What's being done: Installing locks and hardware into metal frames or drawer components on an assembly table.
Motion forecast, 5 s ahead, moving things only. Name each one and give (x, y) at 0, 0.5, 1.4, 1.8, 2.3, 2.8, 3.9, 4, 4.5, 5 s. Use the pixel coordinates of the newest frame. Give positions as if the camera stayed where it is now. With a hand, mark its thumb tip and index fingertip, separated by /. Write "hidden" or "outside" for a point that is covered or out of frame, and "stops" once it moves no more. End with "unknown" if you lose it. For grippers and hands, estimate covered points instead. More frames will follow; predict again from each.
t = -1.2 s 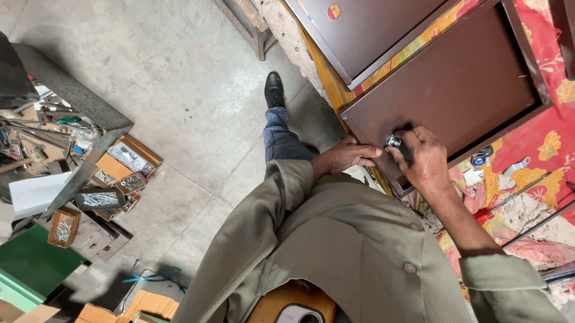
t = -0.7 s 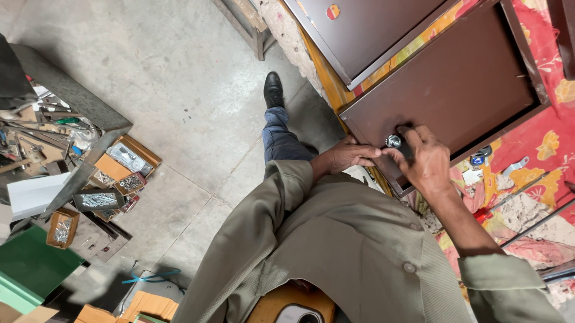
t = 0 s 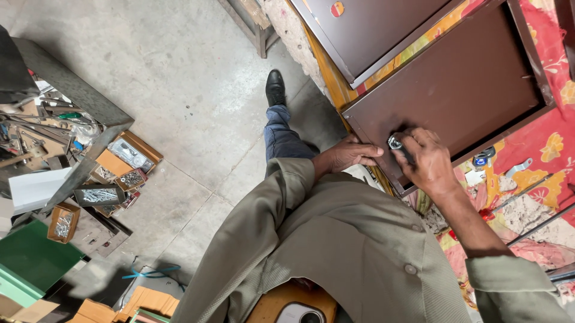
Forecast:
small dark metal hand tool: (404, 152) (406, 150) (408, 151) (407, 155) (408, 160) (403, 154) (418, 142) (431, 139) (403, 143) (405, 150)
right hand: (396, 151)/(397, 137) (400, 151)/(397, 136) (393, 150)/(402, 138) (390, 149)/(411, 146) (394, 157)/(408, 145) (395, 152)/(397, 129) (405, 144)/(403, 137) (416, 138)/(417, 133) (409, 149)/(404, 135) (395, 147)/(404, 142)

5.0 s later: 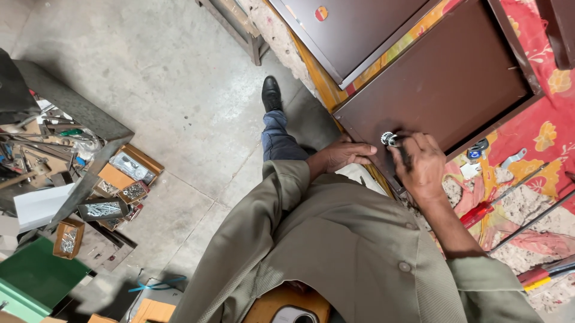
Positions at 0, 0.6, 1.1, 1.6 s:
right hand: (392, 149)/(400, 144) (390, 150)/(388, 134) stops

